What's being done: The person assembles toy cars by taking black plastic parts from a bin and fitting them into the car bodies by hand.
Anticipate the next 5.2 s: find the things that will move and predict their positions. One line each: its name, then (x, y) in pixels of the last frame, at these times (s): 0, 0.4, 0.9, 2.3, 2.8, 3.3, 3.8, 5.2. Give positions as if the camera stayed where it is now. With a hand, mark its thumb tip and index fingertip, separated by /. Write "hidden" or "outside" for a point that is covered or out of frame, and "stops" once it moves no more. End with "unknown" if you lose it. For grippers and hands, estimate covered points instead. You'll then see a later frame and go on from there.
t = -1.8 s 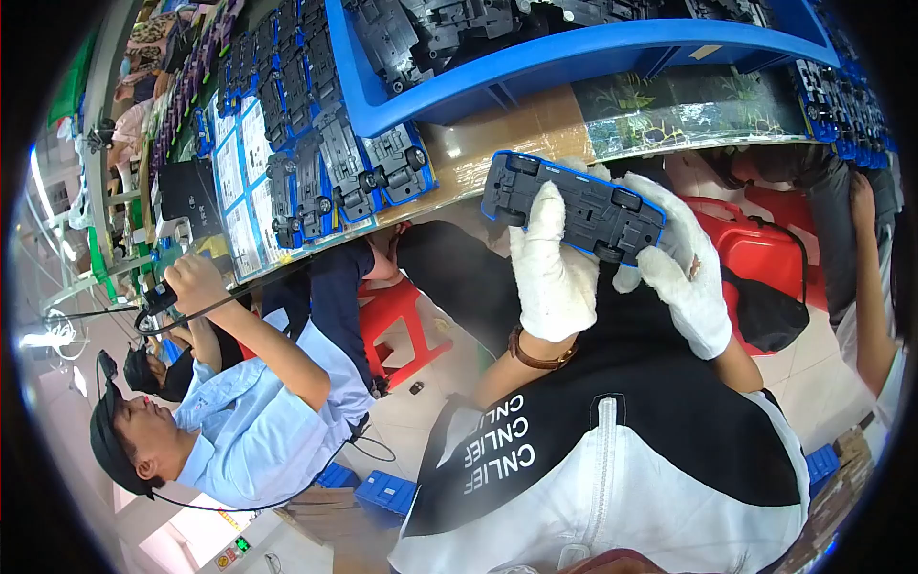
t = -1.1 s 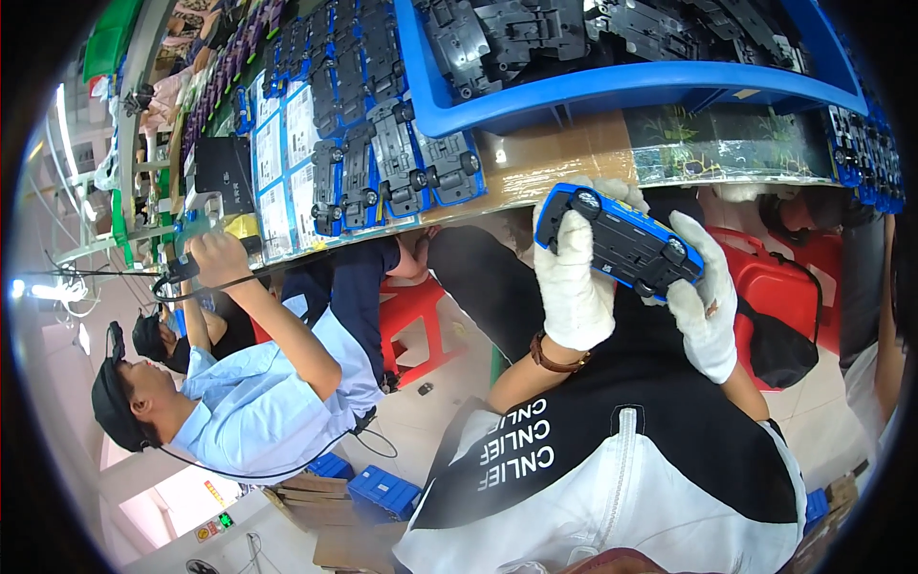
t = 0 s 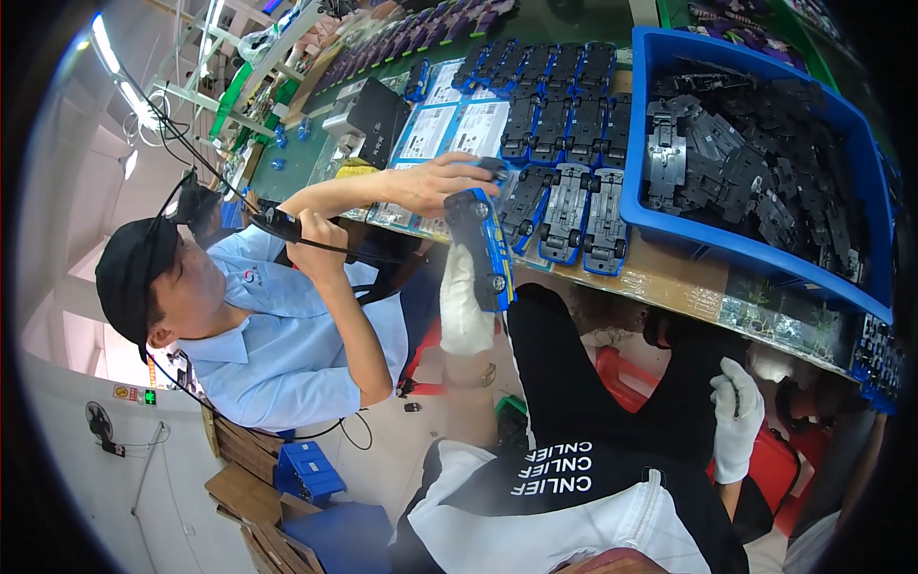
blue toy car: (480, 248) (465, 154) hidden (486, 128) stops
blue toy car: hidden hidden hidden (714, 353) (695, 357) (696, 355) (697, 352) (681, 341)
left hand: (454, 251)/(472, 235) (456, 155)/(455, 147) (433, 124)/(432, 125) (695, 329)/(717, 305) (671, 326)/(703, 315) unknown
right hand: (726, 386)/(729, 366) (721, 380)/(722, 365) (785, 391)/(796, 377) (847, 316)/(862, 297) (841, 193)/(848, 195) (867, 246)/(856, 217) (843, 206)/(845, 182) (696, 387)/(715, 340)

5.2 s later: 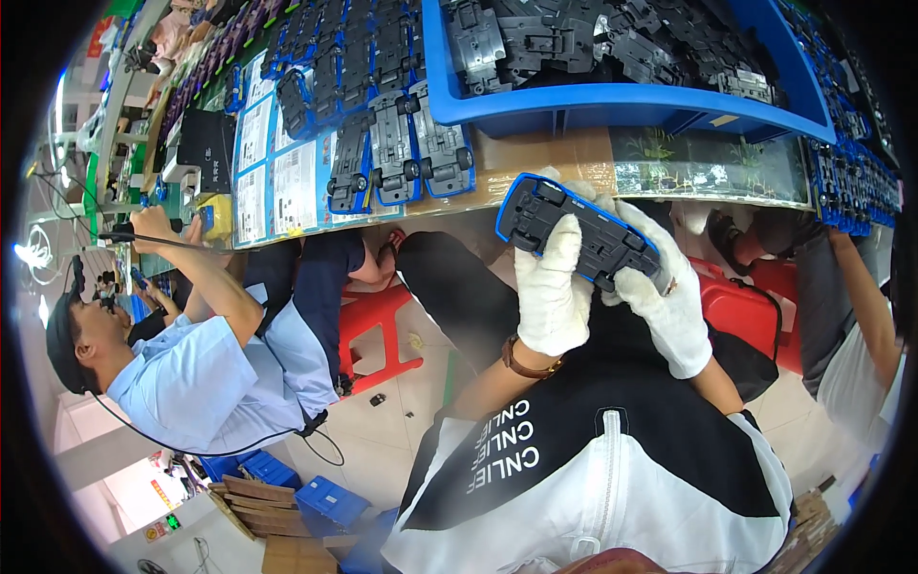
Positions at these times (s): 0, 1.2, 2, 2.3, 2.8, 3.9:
blue toy car: (577, 232) (580, 257) (562, 257) (552, 262) (560, 260) (576, 258)
black plastic chassis plate: (582, 237) (573, 271) (557, 263) (548, 267) (556, 265) (571, 271)
left hand: (572, 228)/(549, 178) (595, 264)/(566, 211) (570, 256)/(557, 212) (566, 256)/(549, 219) (567, 249)/(562, 219) (569, 262)/(558, 217)
right hand: (619, 278)/(621, 216) (619, 297)/(623, 242) (625, 297)/(615, 256) (617, 298)/(612, 253) (601, 296)/(605, 248) (606, 299)/(620, 242)

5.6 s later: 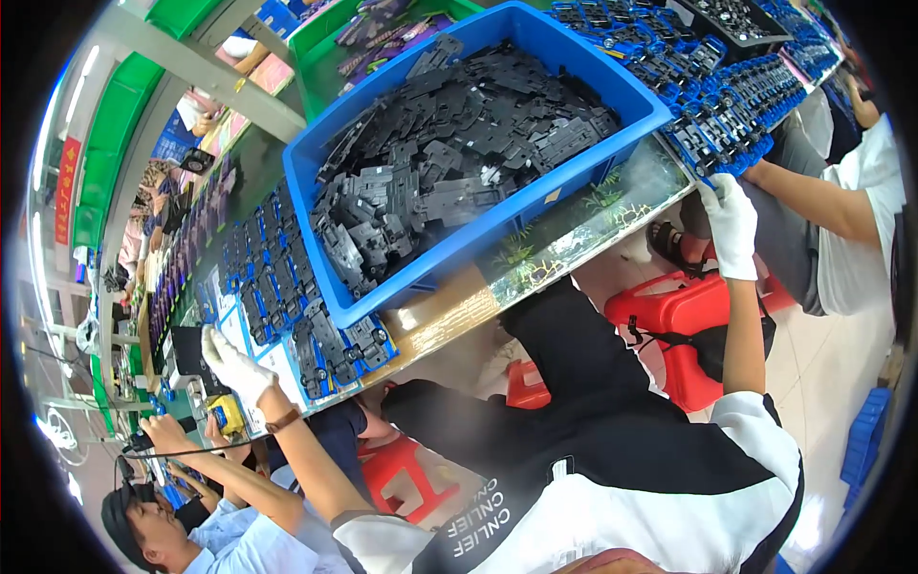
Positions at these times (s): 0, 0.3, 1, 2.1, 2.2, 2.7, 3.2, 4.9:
blue toy car: (694, 155) (652, 233) (489, 379) (441, 379) (438, 382) (436, 385) (450, 378) (232, 328)
black plastic chassis plate: hidden hidden hidden (420, 392) (433, 386) (437, 386) (451, 379) (232, 326)
left hand: (215, 333)/(209, 326) (482, 367)/(486, 326) (471, 377)/(479, 332) (426, 401)/(460, 330) (440, 394)/(466, 332) (471, 367)/(445, 335) (463, 370)/(447, 345) (211, 340)/(206, 335)
right hand: (708, 187)/(715, 182) (699, 270)/(704, 264) (493, 153)/(496, 110) (515, 373)/(470, 343) (511, 373)/(469, 346) (512, 381)/(515, 309) (512, 384)/(509, 332) (711, 214)/(723, 192)

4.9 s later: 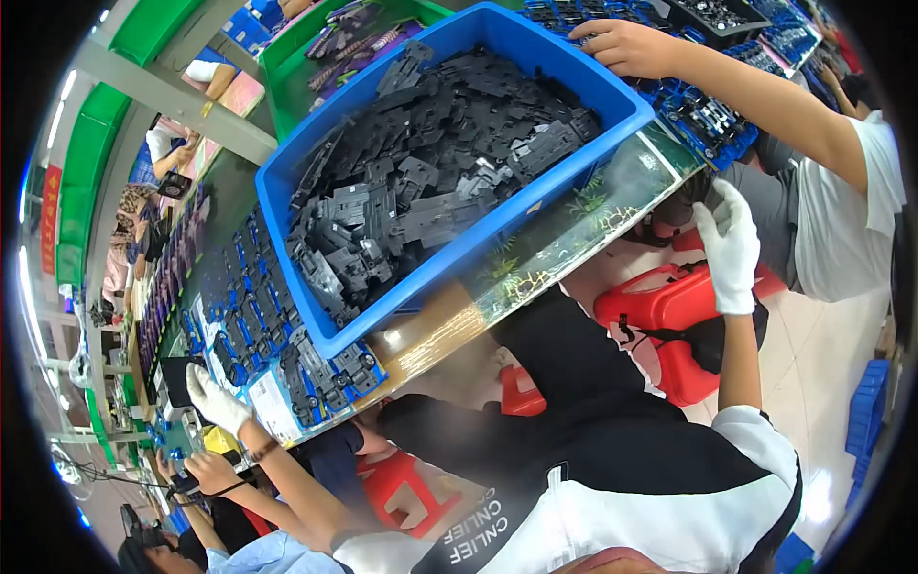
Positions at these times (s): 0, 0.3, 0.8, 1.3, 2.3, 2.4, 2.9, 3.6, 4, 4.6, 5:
blue toy car: (691, 133) (691, 137) (563, 333) (516, 385) (491, 380) (490, 379) (481, 374) (481, 386) (485, 394) (464, 399) (228, 401)
black plastic chassis plate: hidden hidden hidden hidden (519, 355) (511, 365) (489, 366) (491, 383) (493, 403) (467, 402) (226, 401)
left hand: (199, 374)/(193, 368) (309, 412)/(315, 395) (554, 359)/(541, 297) (490, 389)/(498, 341) (429, 412)/(474, 333) (427, 413)/(477, 334) (480, 380)/(470, 334) (473, 394)/(448, 349) (496, 410)/(460, 360) (479, 407)/(447, 372) (221, 403)/(217, 400)
right hand: (701, 209)/(712, 186) (708, 168)/(718, 159) (616, 360)/(621, 343) (566, 110)/(557, 93) (532, 378)/(478, 337) (527, 387)/(476, 351) (515, 385)/(468, 362) (524, 400)/(510, 345) (535, 403)/(515, 359) (512, 402)/(493, 363) (586, 313)/(567, 295)

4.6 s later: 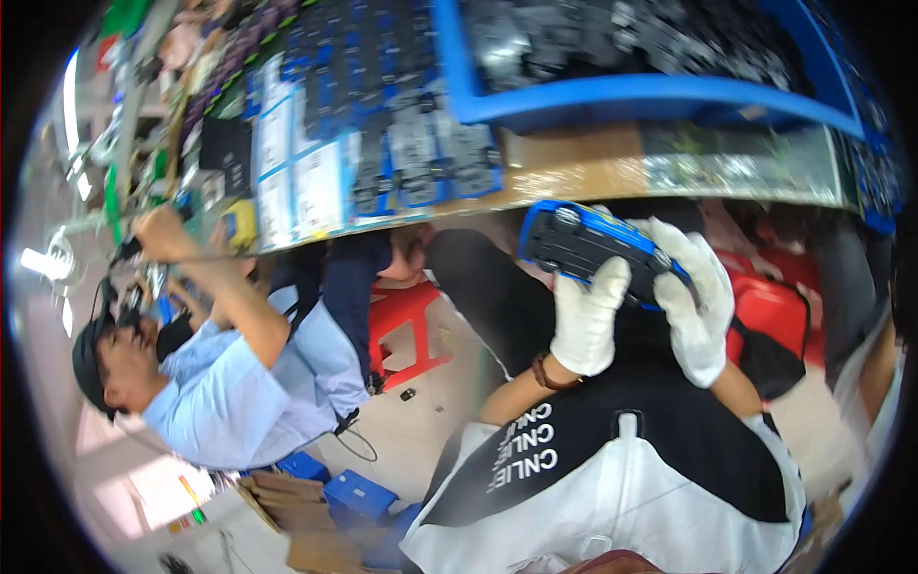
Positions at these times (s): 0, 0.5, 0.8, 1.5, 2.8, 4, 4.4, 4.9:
blue toy car: (602, 253) (283, 152) (287, 139) (298, 109) (298, 109) (298, 109) (298, 109) hidden
black plastic chassis plate: (600, 258) (282, 152) (286, 138) (297, 108) (297, 108) (297, 108) (297, 108) hidden
blue toy car: hidden hidden hidden (856, 215) (605, 254) (684, 331) (643, 281) (661, 278)
black plastic chassis plate: hidden hidden hidden hidden outside hidden (646, 216) (655, 197)
left hand: (624, 270)/(593, 214) (274, 153)/(270, 152) (288, 124)/(298, 109) (457, 199)/(482, 153) (550, 257)/(584, 204) (666, 312)/(700, 255) (596, 262)/(641, 211) (612, 259)/(658, 202)
right hand: (659, 286)/(660, 232) (741, 249)/(734, 219) (784, 257)/(787, 237) (850, 262)/(855, 262) outside (668, 230)/(668, 209) (705, 265)/(687, 185) (692, 248)/(685, 183)

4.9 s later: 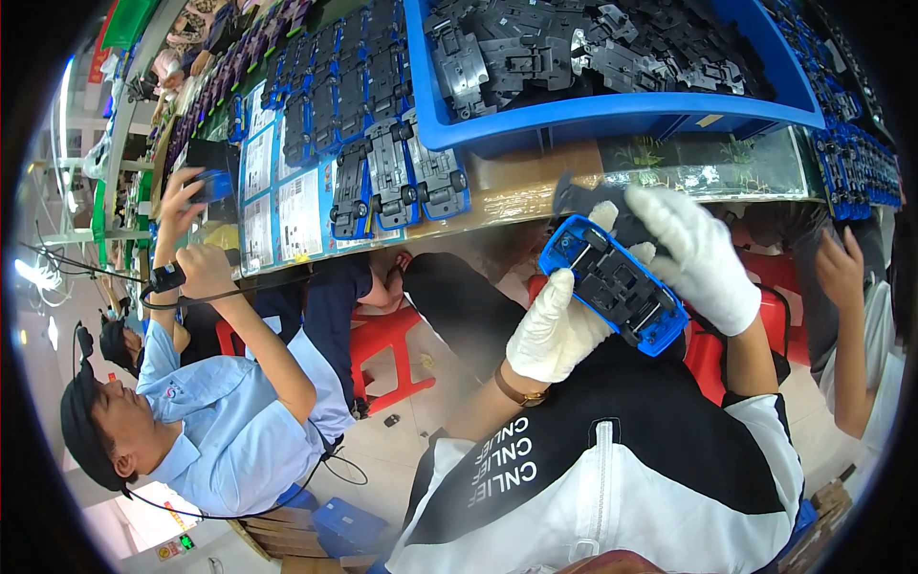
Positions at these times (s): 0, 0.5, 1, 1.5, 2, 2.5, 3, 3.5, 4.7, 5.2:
blue toy car: (612, 286) (599, 270) (587, 270) (589, 263) (581, 258) (589, 263) (589, 257) (592, 263) (573, 265) (269, 214)
black plastic chassis plate: (605, 210) (678, 239) (602, 273) (593, 265) (586, 262) (597, 266) (598, 263) (594, 265) (573, 271) (265, 212)
left hand: (557, 271)/(607, 214) (542, 264)/(581, 206) (534, 301)/(577, 209) (574, 288)/(578, 205) (580, 258)/(550, 199) (582, 265)/(549, 207) (576, 253)/(555, 205) (586, 264)/(559, 205) (574, 269)/(559, 223) (249, 211)/(257, 202)
right hand: (647, 254)/(633, 193) (668, 321)/(717, 220) (632, 313)/(633, 258) (625, 284)/(613, 250) (637, 298)/(682, 219) (641, 313)/(640, 233) (630, 315)/(661, 247) (651, 292)/(645, 235) (626, 307)/(629, 243) (714, 262)/(707, 237)

